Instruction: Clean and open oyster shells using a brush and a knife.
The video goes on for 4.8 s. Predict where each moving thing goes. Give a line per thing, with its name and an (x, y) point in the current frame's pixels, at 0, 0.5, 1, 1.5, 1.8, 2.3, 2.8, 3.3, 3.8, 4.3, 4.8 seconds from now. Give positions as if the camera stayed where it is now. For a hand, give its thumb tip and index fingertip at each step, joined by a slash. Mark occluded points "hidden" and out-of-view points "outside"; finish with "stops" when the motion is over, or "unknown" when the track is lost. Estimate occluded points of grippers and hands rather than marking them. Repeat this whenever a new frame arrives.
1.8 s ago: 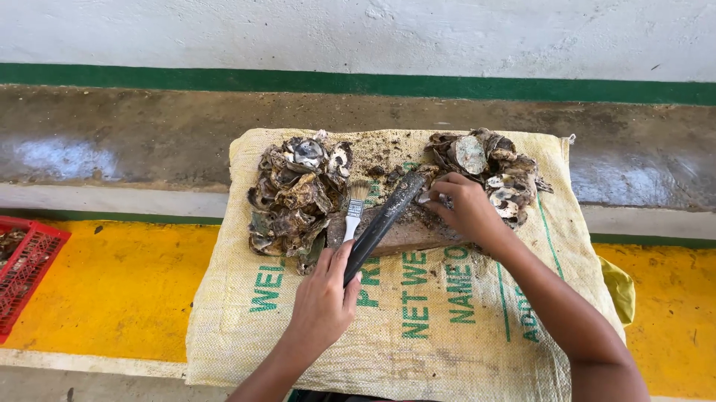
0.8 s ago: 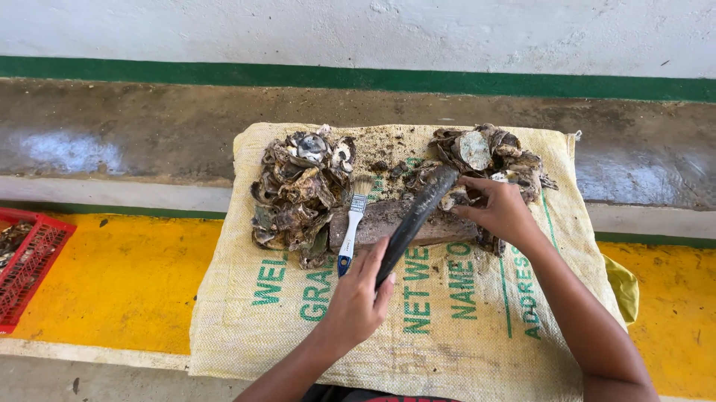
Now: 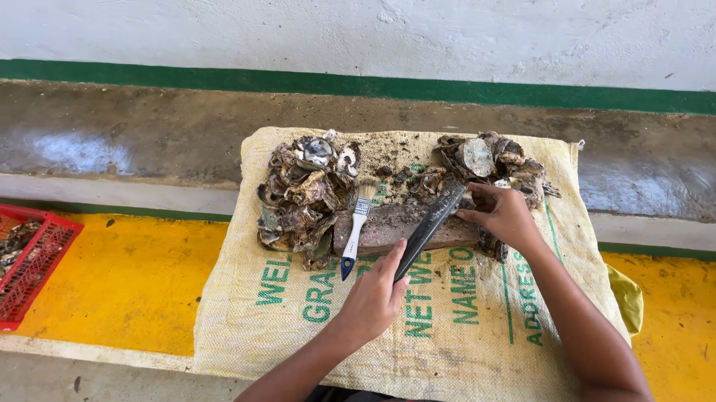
black knife: (426, 229) (428, 229) (424, 228) (423, 211) (431, 232) (421, 206) (424, 222) (429, 230) (408, 253) (394, 294) (394, 294)
small oyster shell: (465, 201) (464, 200) (462, 198) (460, 201) (466, 203) (461, 199) (465, 197) (467, 201) (472, 197) (460, 204) (448, 192)
left hand: (408, 276)/(401, 237) (410, 277)/(401, 238) (410, 280)/(399, 240) (405, 267)/(395, 226) (412, 280)/(403, 240) (405, 265)/(392, 224) (410, 273)/(404, 233) (414, 281)/(406, 241) (380, 294)/(376, 264) (350, 266)/(336, 232) (340, 228)/(339, 219)
right hand: (461, 216)/(470, 186) (458, 215)/(467, 184) (457, 211)/(466, 182) (461, 213)/(472, 185) (460, 214)/(470, 183) (462, 213)/(473, 182) (463, 214)/(471, 185) (462, 213)/(472, 183) (474, 209)/(482, 179) (465, 211)/(457, 185) (458, 186)/(442, 172)

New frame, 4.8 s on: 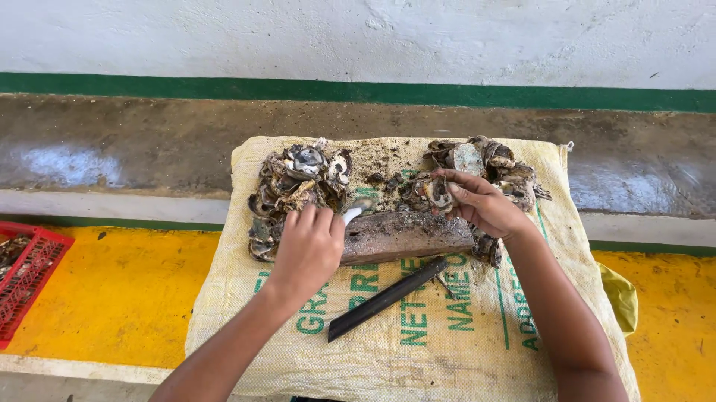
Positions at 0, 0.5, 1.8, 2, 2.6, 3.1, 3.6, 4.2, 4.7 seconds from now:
white and blue paintbrush: (345, 218) (367, 186) (420, 213) (402, 203) (415, 201) (416, 197) (421, 198) (418, 198) (408, 193)
left hand: (334, 230)/(333, 221) (388, 192)/(384, 196) (434, 216)/(417, 224) (426, 208)/(412, 215) (429, 205)/(419, 202) (426, 196)/(413, 200) (430, 207)/(417, 202) (433, 203)/(417, 205) (422, 198)/(408, 196)
right hand: (451, 187)/(435, 174) (450, 186)/(439, 171) (447, 181)/(427, 185) (450, 176)/(431, 184) (441, 191)/(430, 173) (446, 183)/(438, 164) (460, 175)/(445, 158) (442, 197)/(437, 175) (450, 184)/(439, 166)

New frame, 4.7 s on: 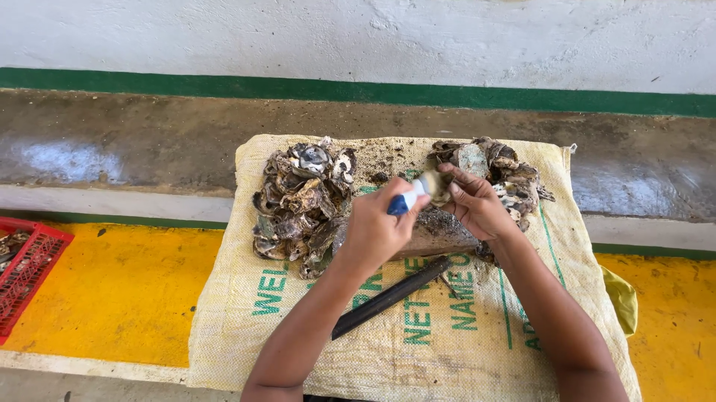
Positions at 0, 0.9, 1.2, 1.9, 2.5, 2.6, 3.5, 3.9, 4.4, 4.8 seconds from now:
white and blue paintbrush: (413, 194) (410, 187) (412, 192) (389, 180) (391, 181) (408, 195) (377, 158) (398, 190) (402, 200) (385, 182)
left hand: (426, 199)/(412, 196) (428, 199)/(416, 198) (426, 199)/(413, 197) (406, 183)/(396, 188) (409, 184)/(397, 188) (415, 191)/(405, 193) (397, 178)/(391, 163) (409, 192)/(406, 193) (406, 189)/(397, 197) (403, 185)/(397, 195)

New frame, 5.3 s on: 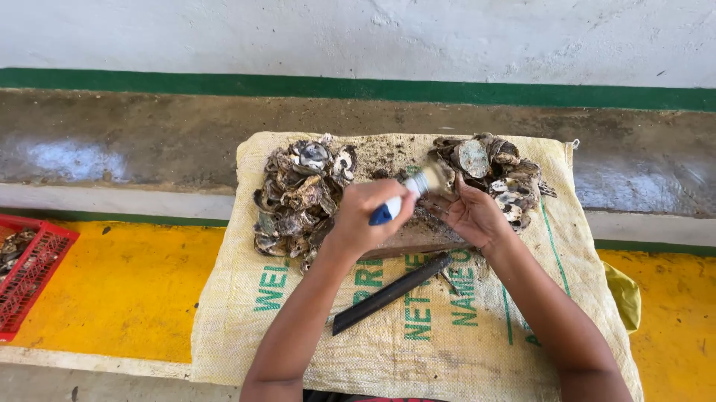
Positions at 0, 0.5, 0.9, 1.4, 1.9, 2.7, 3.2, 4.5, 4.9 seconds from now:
white and blue paintbrush: (405, 195) (394, 182) (397, 193) (411, 201) (396, 187) (395, 193) (417, 200) (366, 226) (361, 229)
small oyster shell: (443, 179) (448, 179) (448, 182) (446, 183) (442, 192) (439, 187) (440, 193) hidden hidden
left hand: (415, 199)/(409, 204) (406, 183)/(400, 180) (410, 192)/(403, 187) (422, 206)/(416, 200) (413, 198)/(403, 189) (408, 195)/(399, 190) (433, 208)/(422, 202) (367, 245)/(374, 231) (372, 277)/(388, 261)
right hand: (460, 182)/(441, 177) (460, 186)/(452, 180) (452, 189)/(448, 159) (457, 185)/(447, 162) (454, 188)/(437, 171) (453, 186)/(435, 167) (455, 183)/(434, 173) (450, 177)/(446, 160) (460, 198)/(457, 183)

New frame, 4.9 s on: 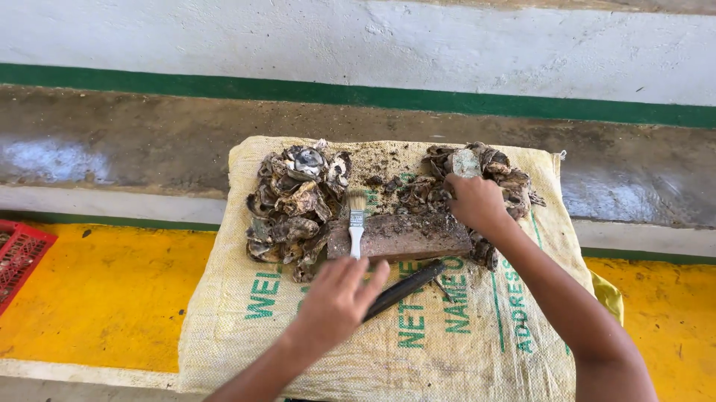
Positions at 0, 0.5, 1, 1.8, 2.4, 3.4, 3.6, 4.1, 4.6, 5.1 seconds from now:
black knife: (390, 296) (391, 301) (381, 245) (404, 234) (395, 217) (408, 244) (402, 246) (421, 301) (397, 307) (397, 307)
white and blue paintbrush: (356, 232) (356, 232) (356, 232) (356, 232) (356, 232) (356, 232) (356, 232) (356, 232) (359, 227) (375, 197)
larger mottled oyster shell: (443, 195) (431, 220) (437, 217) (443, 219) (442, 218) (443, 217) (447, 210) (463, 209) (452, 218) (441, 180)
left hand: (368, 280)/(384, 265) (369, 323)/(367, 299) (348, 295)/(341, 268) (383, 297)/(384, 255) (380, 294)/(373, 252) (387, 298)/(386, 253) (383, 300)/(374, 258) (387, 332)/(390, 296) (357, 260)/(352, 240) (383, 198)/(378, 194)
right hand: (453, 203)/(450, 188) (453, 226)/(439, 220) (453, 208)/(442, 192) (456, 210)/(453, 196) (458, 209)/(454, 196) (457, 210)/(453, 197) (460, 206)/(460, 193) (473, 208)/(472, 205) (452, 235)/(461, 211) (456, 178)/(440, 164)

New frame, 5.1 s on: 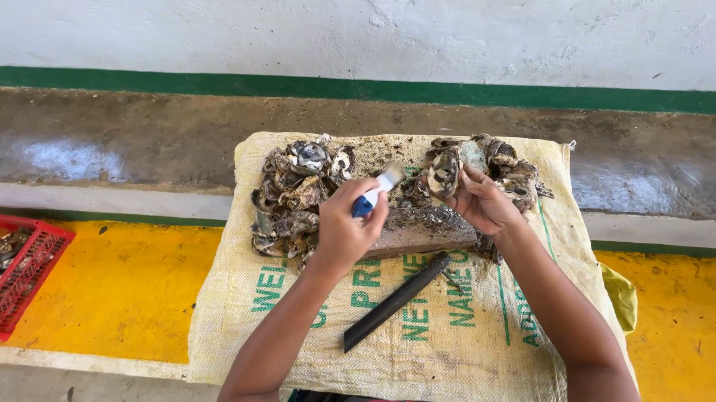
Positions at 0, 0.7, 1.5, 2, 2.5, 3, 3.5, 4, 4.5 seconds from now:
white and blue paintbrush: (376, 192) (426, 183) (427, 185) (417, 187) (420, 179) (428, 166) (431, 179) (409, 162) (415, 177)
larger mottled oyster shell: (444, 174) (449, 157) (449, 154) (458, 150) (454, 152) (454, 148) (451, 147) (443, 158) (447, 155)
left hand: (384, 193)/(379, 190) (432, 189)/(430, 181) (432, 196)/(433, 187) (428, 193)/(427, 191) (433, 189)/(431, 184) (443, 178)/(433, 169) (443, 187)/(434, 184) (411, 166)/(406, 160) (426, 185)/(417, 181)
right hand: (459, 171)/(443, 158) (458, 162)/(449, 142) (459, 160)/(448, 140) (470, 155)/(463, 130) (467, 156)/(460, 134) (464, 158)/(456, 138) (461, 153)/(453, 139) (453, 166)/(446, 142) (454, 163)/(447, 141)

